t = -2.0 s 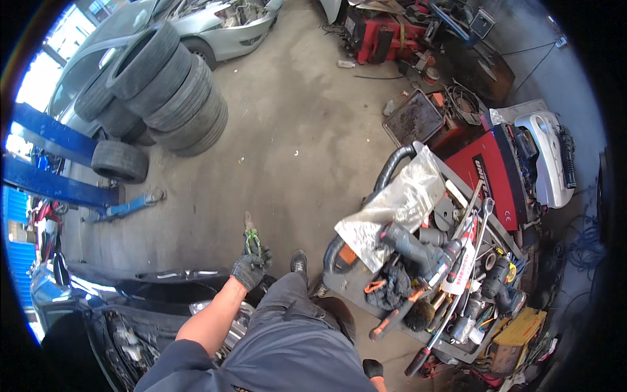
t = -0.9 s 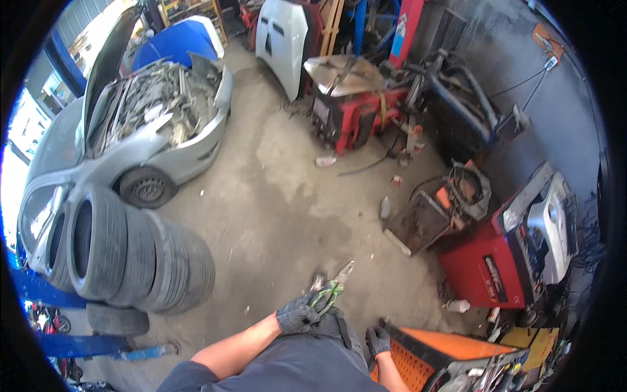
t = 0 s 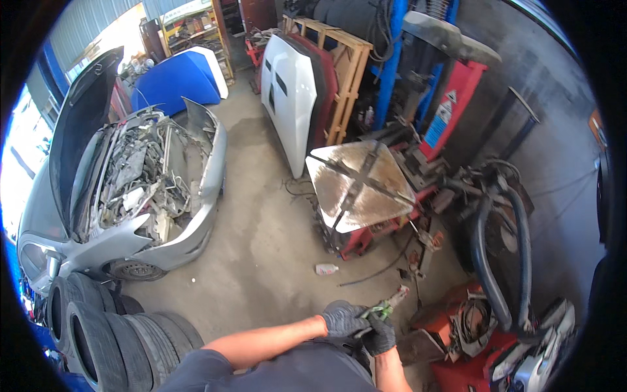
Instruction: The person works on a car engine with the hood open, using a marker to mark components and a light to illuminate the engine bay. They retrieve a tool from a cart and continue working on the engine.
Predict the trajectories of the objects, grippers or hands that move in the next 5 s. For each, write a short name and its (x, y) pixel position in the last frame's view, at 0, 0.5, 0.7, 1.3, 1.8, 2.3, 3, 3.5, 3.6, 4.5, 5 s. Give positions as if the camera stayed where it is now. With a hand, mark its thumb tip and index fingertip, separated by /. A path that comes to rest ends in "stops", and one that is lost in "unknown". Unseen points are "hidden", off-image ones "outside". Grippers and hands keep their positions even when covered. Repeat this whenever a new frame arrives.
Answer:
green-handled pliers: (383, 308) (314, 204) (297, 177) (327, 157) hidden hidden (401, 7) outside outside outside (384, 19)
short piece of silver wire: hidden hidden hidden hidden hidden hidden hidden hidden hidden outside (373, 15)
left hand: (365, 325)/(369, 317) (302, 218)/(304, 225) (285, 192)/(289, 202) (316, 86)/(315, 91) outside outside outside outside outside outside (368, 18)/(375, 17)
right hand: (369, 316)/(369, 307) (309, 200)/(301, 204) (288, 179)/(285, 182) (318, 154)/(314, 163) (332, 182)/(337, 173) (351, 152)/(358, 157) (390, 14)/(401, 13) outside outside outside (376, 24)/(384, 21)

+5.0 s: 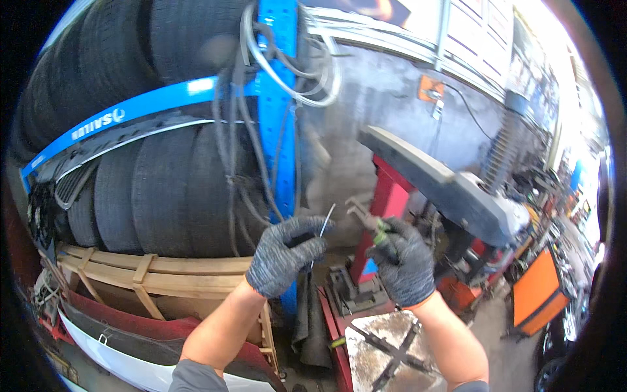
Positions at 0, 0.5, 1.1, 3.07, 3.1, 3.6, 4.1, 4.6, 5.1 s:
green-handled pliers: (375, 227) (471, 389) hidden hidden hidden hidden hidden hidden hidden
short piece of silver wire: (323, 228) (463, 378) outside hidden hidden hidden hidden hidden hidden
left hand: (324, 245)/(328, 227) (457, 390)/(462, 379) outside unknown
right hand: (372, 249)/(381, 233) outside unknown

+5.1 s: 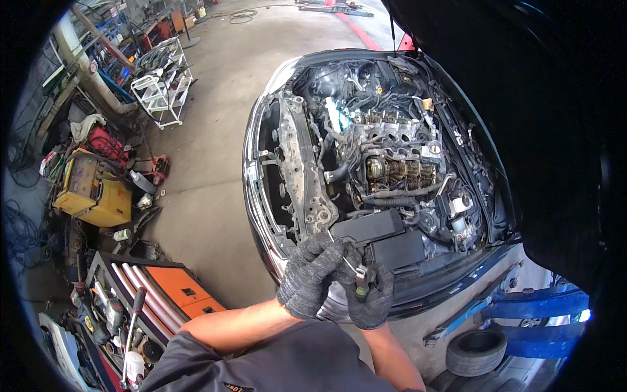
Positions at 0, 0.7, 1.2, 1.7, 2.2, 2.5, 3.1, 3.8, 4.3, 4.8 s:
green-handled pliers: (362, 283) (390, 285) (345, 236) (306, 192) (296, 212) (291, 226) (278, 212) (227, 147) (234, 116) (245, 98)
short piece of silver wire: (344, 259) (383, 264) (330, 194) (295, 139) (277, 151) (271, 167) (269, 162) (214, 94) (227, 95) (242, 83)
left hand: (336, 249)/(346, 246) (379, 244)/(382, 250) (331, 178)/(333, 182) (294, 132)/(301, 134) (275, 143)/(287, 145) (269, 159)/(278, 160) (264, 152)/(274, 157) (210, 95)/(216, 98) (219, 96)/(222, 101) (233, 82)/(239, 87)
right hand: (349, 280)/(367, 269) (384, 279)/(397, 267) (343, 228)/(356, 220) (301, 184)/(326, 181) (292, 198)/(308, 200) (286, 213)/(305, 214) (274, 195)/(293, 198) (214, 150)/(223, 145) (220, 120)/(234, 118) (235, 99)/(242, 104)

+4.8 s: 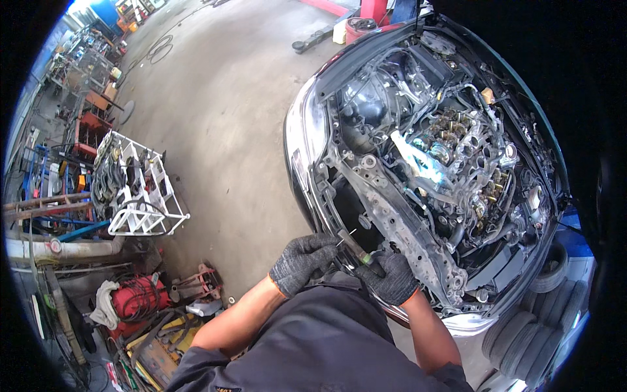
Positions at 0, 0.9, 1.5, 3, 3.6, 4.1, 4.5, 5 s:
green-handled pliers: (362, 255) (297, 257) (279, 292) (283, 354) (279, 352) (287, 375) outside hidden
short piece of silver wire: (345, 239) (283, 242) (275, 280) (277, 351) (278, 342) (278, 356) (275, 360) (286, 354)
left hand: (334, 250)/(341, 245) (266, 255)/(278, 243) (254, 286)/(264, 280) (255, 354)/(269, 354) (265, 342)/(272, 343) (284, 356)/(290, 355) (283, 361)/(285, 357) (290, 372)/(295, 368)
right hand: (356, 271)/(362, 265) (279, 265)/(292, 267) (262, 303)/(273, 301) (268, 356)/(275, 355) (264, 357)/(271, 353) (276, 376)/(279, 375) outside outside

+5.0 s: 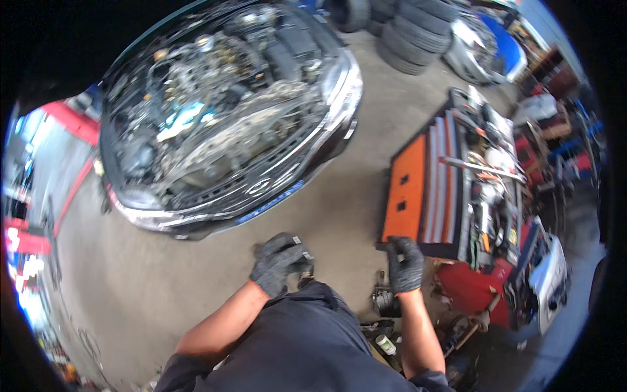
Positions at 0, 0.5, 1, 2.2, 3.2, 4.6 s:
short piece of silver wire: (278, 252) (266, 236) hidden hidden hidden hidden
left hand: (301, 250)/(298, 244) (260, 235)/(259, 231) (197, 200)/(195, 196) (160, 165)/(155, 162) stops
right hand: (391, 247)/(392, 239) (270, 241)/(271, 238) (200, 211)/(203, 208) (210, 117)/(215, 113) (213, 110)/(218, 106) (213, 111)/(216, 107)

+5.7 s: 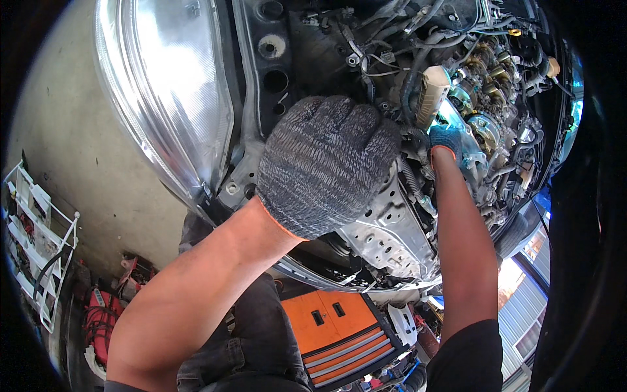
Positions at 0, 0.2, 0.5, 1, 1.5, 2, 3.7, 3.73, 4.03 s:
short piece of silver wire: hidden hidden hidden hidden hidden hidden (432, 230) (433, 227) (429, 217)
left hand: (373, 158)/(388, 129) (376, 160)/(387, 130) (371, 157)/(388, 129) (371, 156)/(385, 129) (377, 156)/(388, 124) (391, 150)/(392, 114) (357, 132)/(364, 115) (357, 130)/(363, 115) (350, 121)/(353, 112)
right hand: (437, 125)/(442, 126) (437, 126)/(443, 127) (438, 124)/(441, 126) (436, 126)/(439, 128) (440, 120)/(442, 118) (440, 115)/(447, 113) (426, 236)/(429, 232) (425, 235)/(427, 232) (419, 227)/(426, 221)

